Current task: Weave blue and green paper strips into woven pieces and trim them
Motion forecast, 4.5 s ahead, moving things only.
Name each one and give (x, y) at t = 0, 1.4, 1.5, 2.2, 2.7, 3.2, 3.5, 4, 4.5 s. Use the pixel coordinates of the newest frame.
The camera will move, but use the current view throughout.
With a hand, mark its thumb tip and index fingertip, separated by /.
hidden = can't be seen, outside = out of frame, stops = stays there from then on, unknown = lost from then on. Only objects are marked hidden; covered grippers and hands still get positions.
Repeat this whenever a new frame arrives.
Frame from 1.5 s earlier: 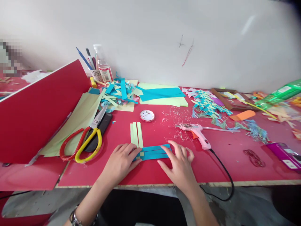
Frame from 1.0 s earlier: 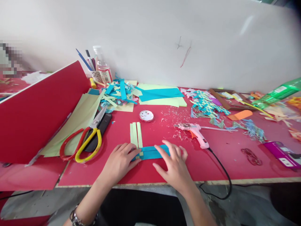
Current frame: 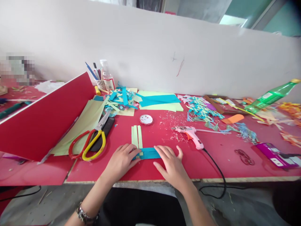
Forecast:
blue and green woven paper piece: (145, 151) (141, 157) (140, 157) (143, 153) (147, 155) (142, 152) (140, 151) stops
left hand: (139, 158)/(141, 152) (132, 155)/(136, 149) (132, 154)/(136, 148) (134, 145)/(139, 140) (139, 162)/(143, 155) (130, 149)/(138, 148) stops
right hand: (155, 161)/(153, 147) (146, 144)/(134, 142) (145, 145)/(136, 142) (153, 139)/(149, 136) (156, 172)/(155, 153) (156, 177)/(152, 168) outside (168, 133)/(160, 131) (152, 134)/(151, 138)

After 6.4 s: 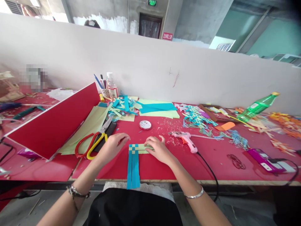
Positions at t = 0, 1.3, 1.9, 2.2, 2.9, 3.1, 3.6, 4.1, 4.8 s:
pink hot glue gun: (186, 137) (186, 137) (186, 137) (186, 137) (186, 137) (186, 137) (185, 137) (170, 138) (155, 141)
left hand: (127, 138)/(128, 141) (136, 144)/(139, 146) (130, 133)/(128, 141) (132, 137)/(132, 141) (139, 149)/(137, 141) (137, 142)/(136, 146) (134, 138)/(131, 148) (131, 136)/(130, 147) (131, 136)/(130, 148)
right hand: (146, 148)/(145, 147) (149, 145)/(151, 147) (148, 141)/(150, 143) (147, 140)/(148, 142) (137, 137)/(135, 133) (135, 136)/(134, 130) (187, 144)/(190, 144) (166, 149)/(175, 140) (155, 151)/(159, 143)

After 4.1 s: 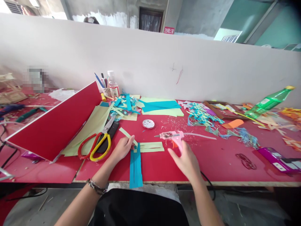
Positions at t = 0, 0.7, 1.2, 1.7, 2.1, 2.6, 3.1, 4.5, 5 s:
pink hot glue gun: (175, 137) (159, 141) (159, 141) (162, 141) (165, 141) (170, 141) (176, 142) (187, 144) (176, 127)
left hand: (135, 136)/(134, 147) (135, 136)/(133, 148) (135, 136)/(133, 148) (135, 136)/(134, 149) (135, 136)/(134, 149) (135, 136)/(134, 148) (135, 136)/(134, 147) (135, 136)/(134, 148) (133, 144)/(136, 145)
right hand: (172, 149)/(181, 140) (160, 152)/(163, 143) (162, 152)/(163, 143) (164, 152)/(166, 144) (167, 152)/(169, 144) (173, 152)/(174, 145) (179, 153)/(180, 146) (191, 155)/(192, 147) (176, 132)/(179, 127)

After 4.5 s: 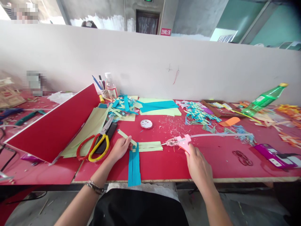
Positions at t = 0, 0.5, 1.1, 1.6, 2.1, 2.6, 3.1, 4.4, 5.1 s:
blue and green woven paper piece: (137, 152) (136, 152) (136, 152) (136, 152) (136, 152) (136, 152) (138, 152) (147, 147) (141, 154)
pink hot glue gun: (183, 142) (173, 126) (172, 129) stops
left hand: (132, 136)/(131, 147) (131, 144)/(133, 144) (133, 146)/(137, 147) (133, 145)/(137, 147) (133, 146)/(137, 147) (134, 141)/(136, 139) (135, 146)/(135, 143) (140, 148)/(142, 148) (139, 164)/(138, 159)
right hand: (188, 153)/(189, 146) (173, 131)/(176, 126) (145, 153)/(141, 147) (150, 152)/(149, 147) (159, 150)/(158, 147) (170, 150)/(169, 145) (170, 151)/(168, 147) (176, 150)/(172, 149) (159, 162)/(153, 159)

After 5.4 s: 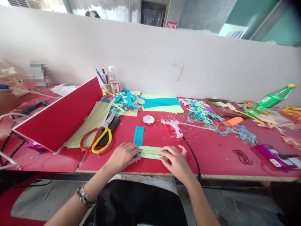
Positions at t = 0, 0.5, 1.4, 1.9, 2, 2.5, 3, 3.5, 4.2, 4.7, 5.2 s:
left hand: (140, 158)/(140, 153) (140, 157)/(140, 153) (140, 157)/(139, 151) (140, 157)/(138, 152) (140, 157)/(139, 152) (141, 156)/(139, 153) (141, 157)/(138, 155) (141, 155)/(139, 152) (133, 138)/(134, 132) (144, 156)/(143, 151) (140, 147)/(137, 152)
right hand: (162, 157)/(160, 156) (165, 155)/(163, 152) (163, 149)/(162, 152) (167, 147)/(167, 153) (169, 147)/(170, 154) (150, 157)/(148, 153) (150, 153)/(149, 153) (148, 152)/(147, 153) (149, 153)/(147, 155) (149, 151)/(147, 152) (177, 129)/(180, 124)

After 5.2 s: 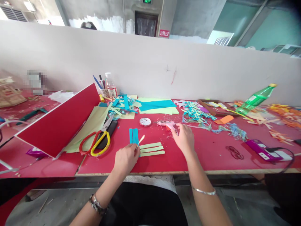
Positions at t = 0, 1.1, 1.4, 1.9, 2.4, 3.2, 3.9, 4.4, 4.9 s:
pink hot glue gun: (170, 126) (162, 143) (160, 145) (159, 145) (160, 145) (168, 146) (174, 146) (178, 146) (189, 144)
right hand: (172, 129)/(174, 125) (161, 154)/(167, 143) (161, 156)/(165, 145) (161, 155)/(164, 145) (163, 154)/(165, 145) (171, 154)/(172, 146) (179, 154)/(179, 146) (184, 155)/(184, 147) (194, 154)/(195, 146)

